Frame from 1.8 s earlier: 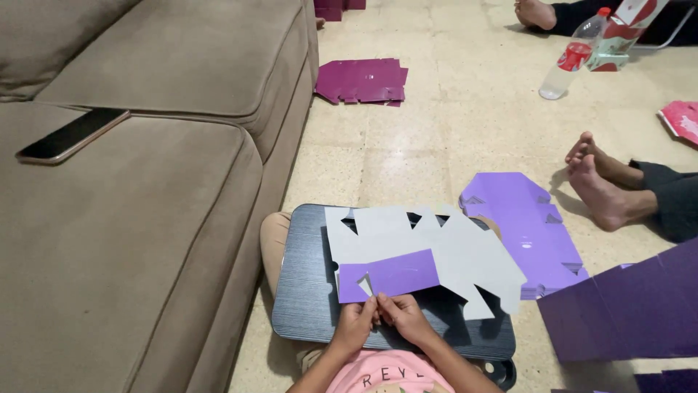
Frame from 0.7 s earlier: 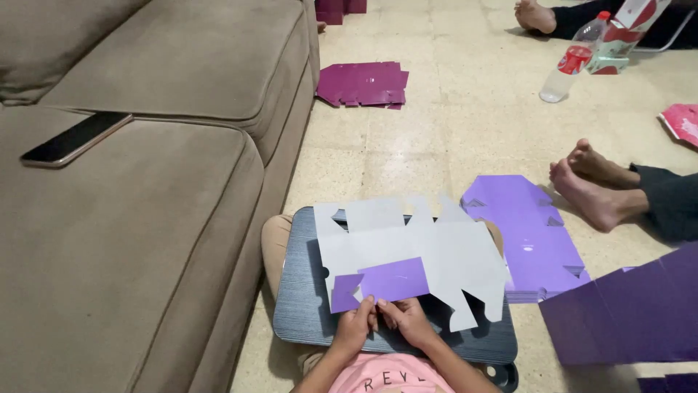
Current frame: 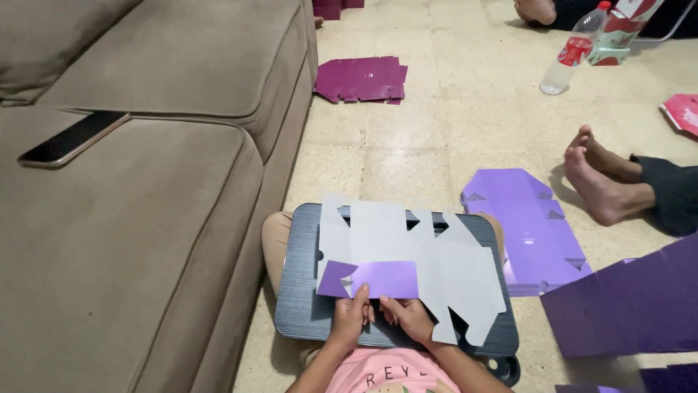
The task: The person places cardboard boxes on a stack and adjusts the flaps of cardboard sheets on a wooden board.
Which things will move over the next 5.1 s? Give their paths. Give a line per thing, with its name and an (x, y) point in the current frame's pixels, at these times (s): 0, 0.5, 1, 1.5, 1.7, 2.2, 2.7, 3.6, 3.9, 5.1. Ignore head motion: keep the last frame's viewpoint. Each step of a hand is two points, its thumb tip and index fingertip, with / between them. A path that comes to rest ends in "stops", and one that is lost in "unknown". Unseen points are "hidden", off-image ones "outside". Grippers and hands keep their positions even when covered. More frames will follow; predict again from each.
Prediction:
purple and gray die-cut cardboard sheet: (406, 260) (397, 258) (397, 257) (392, 257) (391, 256) (382, 259) (381, 256) (390, 252) (386, 252) (395, 261)
left hand: (367, 286)/(365, 315) (376, 290)/(380, 314) (370, 287)/(377, 307) (369, 287)/(376, 306) (378, 289)/(381, 305) (360, 281)/(365, 305) (364, 283)/(367, 309) (387, 301)/(386, 289) (369, 288)/(369, 317) (399, 302)/(397, 317)
right hand: (382, 297)/(385, 314) (387, 292)/(389, 317) (389, 289)/(387, 312) (388, 288)/(383, 309) (391, 284)/(388, 309) (390, 298)/(388, 288) (391, 286)/(397, 312) (408, 295)/(416, 312) (404, 297)/(400, 302) (406, 298)/(410, 319)

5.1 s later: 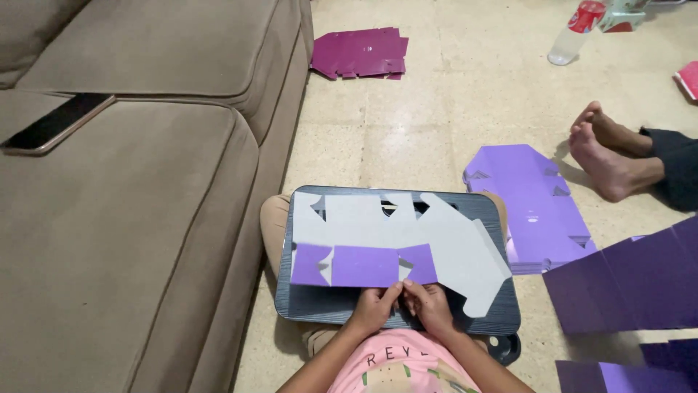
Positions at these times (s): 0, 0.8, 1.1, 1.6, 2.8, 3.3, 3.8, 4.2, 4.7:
purple and gray die-cut cardboard sheet: (395, 243) (391, 242) (394, 240) (388, 239) (376, 232) (375, 233) (385, 230) (384, 230) (390, 226)
left hand: (399, 284)/(397, 299) (389, 275)/(386, 297) (397, 274)/(392, 295) (384, 270)/(387, 291) (384, 266)/(387, 285) (386, 268)/(389, 285) (417, 269)/(414, 288) (405, 273)/(409, 276) (419, 271)/(417, 279)
right hand: (406, 281)/(411, 301) (405, 275)/(403, 295) (408, 273)/(411, 300) (403, 277)/(405, 300) (416, 275)/(398, 281) (412, 270)/(408, 287) (422, 268)/(416, 290) (418, 272)/(410, 286) (428, 269)/(423, 293)

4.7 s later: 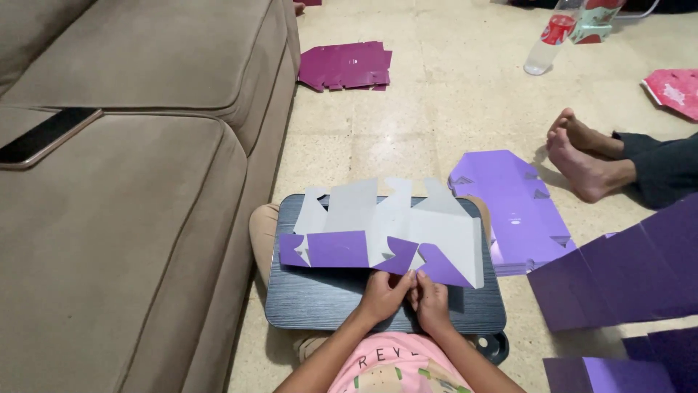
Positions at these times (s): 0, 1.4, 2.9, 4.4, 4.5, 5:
purple and gray die-cut cardboard sheet: (382, 230) (373, 227) (387, 222) (425, 231) stops
left hand: (411, 273)/(409, 282) (393, 266)/(389, 288) (369, 253)/(379, 256) (405, 279)/(406, 271) (404, 280)/(406, 275) (393, 276)/(393, 281)
right hand: (420, 271)/(415, 296) (404, 277)/(403, 300) (401, 289)/(398, 308) (409, 278)/(408, 306) (410, 276)/(407, 303) (413, 276)/(401, 293)

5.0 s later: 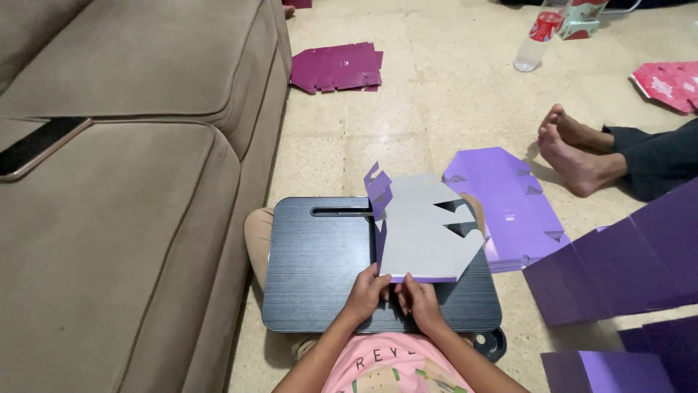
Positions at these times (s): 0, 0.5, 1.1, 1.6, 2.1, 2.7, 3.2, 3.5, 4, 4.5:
purple and gray die-cut cardboard sheet: (420, 228) (425, 225) (418, 227) (406, 224) (394, 224) (397, 227) (413, 228) (429, 244) (437, 245) (449, 259)
left hand: (389, 275)/(389, 281) (393, 268)/(389, 285) (381, 264)/(379, 284) (377, 262)/(382, 292) (388, 269)/(385, 292) (391, 272)/(388, 293) (381, 261)/(383, 275) (373, 266)/(374, 264) (386, 269)/(389, 280) (400, 279)/(393, 284)
right hand: (408, 275)/(397, 292) (410, 270)/(408, 294) (407, 271)/(404, 294) (401, 275)/(396, 294) (403, 274)/(401, 299) (401, 281)/(405, 308) (393, 292)/(397, 314) (400, 296)/(397, 313) (406, 283)/(409, 307) (409, 279)/(404, 296)

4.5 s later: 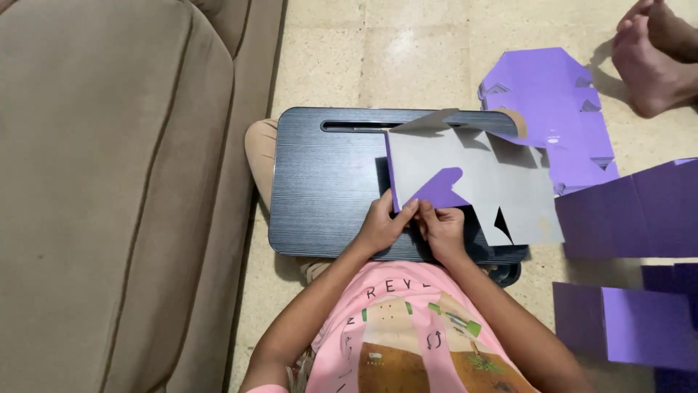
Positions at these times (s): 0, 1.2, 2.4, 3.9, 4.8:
purple and gray die-cut cardboard sheet: (473, 181) (469, 195) (462, 191) (433, 179) (430, 174)
left hand: (416, 200)/(407, 206) (404, 196)/(406, 223) (402, 193)/(403, 218) (414, 204)/(405, 228) (395, 198)/(389, 217)
right hand: (424, 200)/(417, 217) (422, 201)/(417, 227) (427, 202)/(414, 224) (427, 203)/(419, 228) (440, 203)/(416, 215)

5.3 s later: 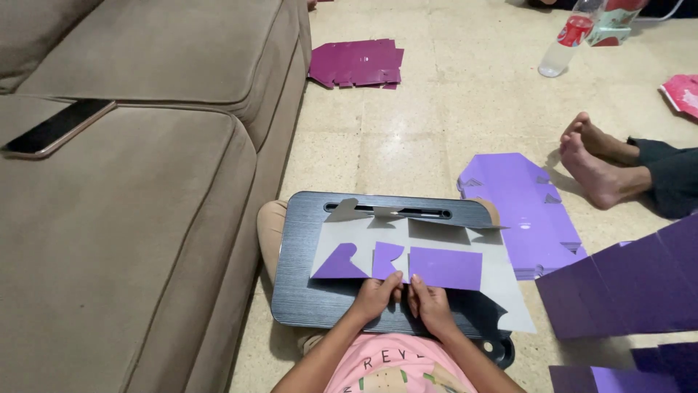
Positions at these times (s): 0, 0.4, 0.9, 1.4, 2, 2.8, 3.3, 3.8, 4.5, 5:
purple and gray die-cut cardboard sheet: (417, 251) (414, 253) (400, 252) (396, 248) (381, 249) (373, 253) (365, 243) (351, 238) (349, 259) (350, 253)
left hand: (399, 273)/(402, 291) (396, 271)/(393, 292) (394, 270)/(392, 289) (402, 277)/(395, 301) (399, 273)/(396, 296) (400, 284)/(406, 285) (390, 267)/(391, 286) (391, 267)/(396, 284) (415, 285)/(417, 284) (406, 284)/(412, 287)
right hand: (414, 277)/(414, 304) (414, 278)/(410, 299) (417, 277)/(406, 297) (411, 280)/(414, 310) (414, 275)/(410, 304) (415, 285)/(414, 305) (414, 280)/(403, 294) (420, 274)/(409, 296) (416, 278)/(420, 308) (416, 280)/(418, 308)

